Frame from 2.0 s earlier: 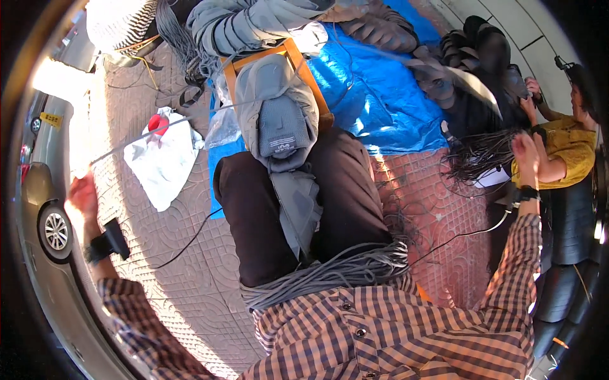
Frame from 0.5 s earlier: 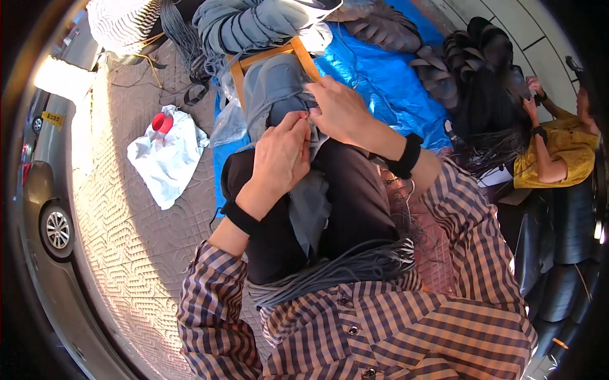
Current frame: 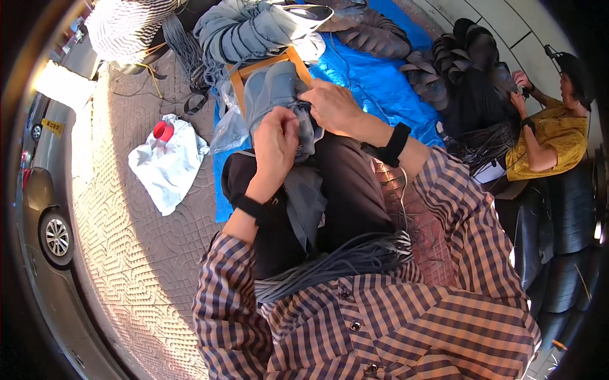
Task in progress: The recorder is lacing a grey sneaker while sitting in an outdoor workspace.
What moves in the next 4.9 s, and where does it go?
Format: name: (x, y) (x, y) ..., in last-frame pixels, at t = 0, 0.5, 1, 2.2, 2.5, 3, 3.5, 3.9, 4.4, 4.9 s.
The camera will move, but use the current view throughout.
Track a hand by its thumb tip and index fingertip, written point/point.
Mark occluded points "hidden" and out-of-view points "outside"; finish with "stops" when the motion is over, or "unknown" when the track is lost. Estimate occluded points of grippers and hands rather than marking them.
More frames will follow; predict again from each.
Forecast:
grey sneaker upper: (279, 100) (278, 103) (282, 106) (285, 112) (285, 116) (286, 113) (280, 106) (286, 109) stops
grey shoelace: (293, 104) (296, 106) (297, 110) (271, 98) (272, 98) (275, 104) (288, 100) (283, 101) (278, 110) (293, 82)
left hand: (293, 125)/(294, 119) (295, 133)/(297, 111) (289, 140)/(299, 114) (258, 111)/(260, 110) (261, 101)/(260, 99) (276, 120)/(266, 104) (252, 114)/(258, 105) (252, 118)/(257, 103) (291, 182)/(300, 174) (284, 76)/(294, 86)
right hand: (313, 109)/(303, 100) (315, 107)/(310, 102) (319, 107)/(306, 102) (284, 96)/(278, 74) (283, 96)/(280, 72) (287, 104)/(281, 99) (287, 129)/(285, 122) (284, 153)/(287, 150) (308, 130)/(306, 122) (296, 84)/(297, 76)

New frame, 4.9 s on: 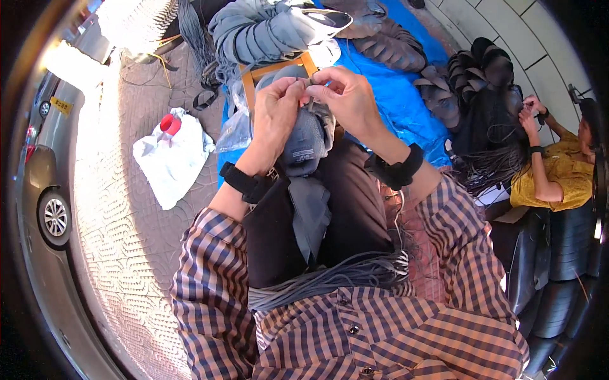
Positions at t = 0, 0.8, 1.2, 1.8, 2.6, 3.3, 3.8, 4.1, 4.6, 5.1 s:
grey shoelace: (306, 90) (305, 174) (268, 219) (278, 224) (284, 232) (284, 235) (285, 227) (288, 215) (299, 180) (302, 180)
left hand: (298, 83)/(307, 94) (316, 341)/(318, 345) outside/(141, 374) (191, 359)/(206, 366) (256, 369)/(263, 379) (259, 376)/outside (253, 368)/(263, 376) (250, 355)/(261, 365) (280, 216)/(289, 216) (295, 218)/(305, 221)
right hand: (310, 93)/(312, 85) (293, 89)/(310, 83) (304, 88)/(312, 74) (305, 100)/(302, 90) (310, 107)/(311, 98) (279, 85)/(275, 78) (306, 97)/(295, 82) (317, 92)/(311, 76) (285, 103)/(271, 93) (281, 101)/(267, 89)

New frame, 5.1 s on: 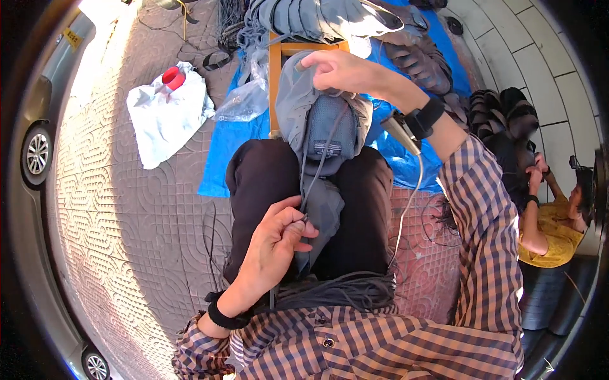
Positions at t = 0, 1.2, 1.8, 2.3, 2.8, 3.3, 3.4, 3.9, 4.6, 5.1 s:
grey sneaker upper: (322, 109) (324, 114) (319, 109) (328, 100) (337, 105) (337, 105) (337, 105) (334, 103) (336, 101) (339, 101)
grey shoelace: (309, 176) (210, 106) (289, 19) outside outside (304, 112) (325, 109) (323, 113) stops
right hand: (318, 85)/(303, 67) (316, 90)/(304, 75) (343, 82)/(344, 70) (348, 127)/(347, 118) (377, 85)/(376, 71) (416, 206)/(408, 199) (405, 224)/(400, 221) (348, 116)/(359, 106) (372, 121)/(372, 117) (372, 126)/(373, 125)

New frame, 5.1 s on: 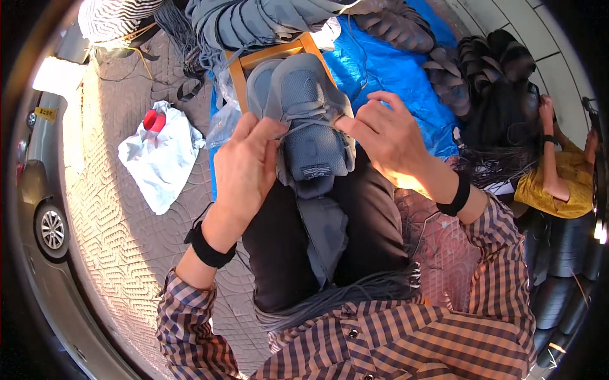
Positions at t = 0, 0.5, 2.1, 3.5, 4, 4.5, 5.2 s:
grey sneaker upper: (308, 119) (308, 123) (308, 130) (298, 132) (297, 141) (293, 117) (310, 126)
grey shoelace: (308, 120) (301, 125) (296, 115) (289, 121) (278, 130) (292, 117) (302, 124)
left hand: (268, 141)/(272, 134) (254, 162)/(256, 145) (275, 164)/(291, 167) (355, 159)/(363, 154) (265, 153)/(266, 144) (273, 138)/(274, 135) (291, 148)/(294, 137)
right hand: (355, 132)/(356, 131) (372, 126)/(372, 123) (358, 126)/(357, 134) (345, 120)/(355, 120) (299, 124)/(280, 103) (303, 110)/(298, 81) (342, 142)/(338, 129)

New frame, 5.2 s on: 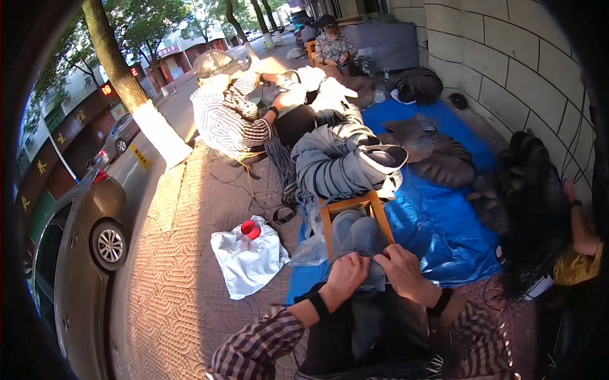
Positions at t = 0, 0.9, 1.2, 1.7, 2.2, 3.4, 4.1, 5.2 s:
grey shoelace: (369, 256) (370, 276) (364, 290) (373, 265) (391, 258) (392, 263) (384, 260) (377, 256)
left hand: (357, 269)/(360, 262) (373, 353)/(373, 350) (355, 340)/(351, 336) (359, 252)/(360, 246) (359, 249)/(357, 242) (368, 252)/(365, 250) (366, 271)/(364, 262) (382, 281)/(390, 283)
right hand: (389, 266)/(386, 257) (393, 268)/(396, 263) (384, 340)/(386, 336) (384, 292)/(372, 299) (515, 254)/(509, 250) (502, 270)/(499, 267) (500, 276)/(500, 268) (381, 246)/(387, 236)

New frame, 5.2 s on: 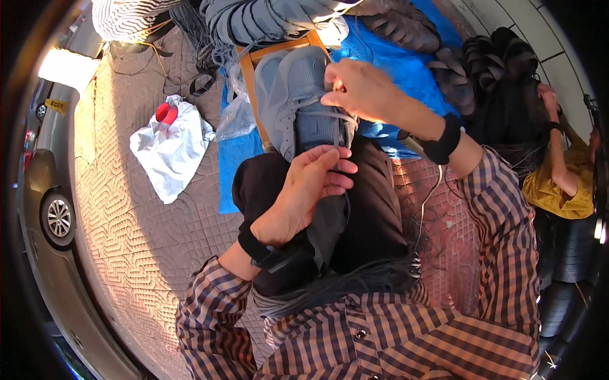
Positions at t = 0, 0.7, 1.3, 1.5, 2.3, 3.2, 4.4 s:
grey shoelace: (324, 112) (304, 109) (301, 109) (313, 103) (312, 104) (305, 107) (312, 110)
left hand: (336, 151)/(348, 154) (214, 170)/(223, 172) (257, 156)/(246, 138) (309, 132)/(304, 116) (291, 126)/(293, 111) (277, 125)/(277, 129) (260, 156)/(262, 157)
right hand: (328, 97)/(336, 83) (335, 118)/(342, 99) (357, 133)/(363, 99) (346, 132)/(350, 93) (333, 152)/(322, 139) (335, 115)/(339, 107) (404, 132)/(401, 143)

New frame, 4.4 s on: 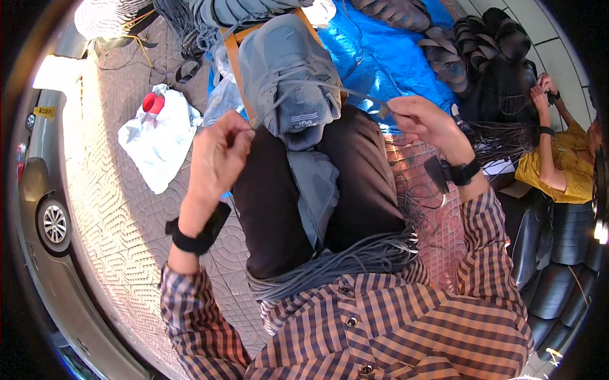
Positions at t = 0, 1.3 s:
left hand: (245, 132)/(248, 133) (265, 104)/(259, 105)
right hand: (394, 102)/(391, 114) (334, 96)/(335, 68)

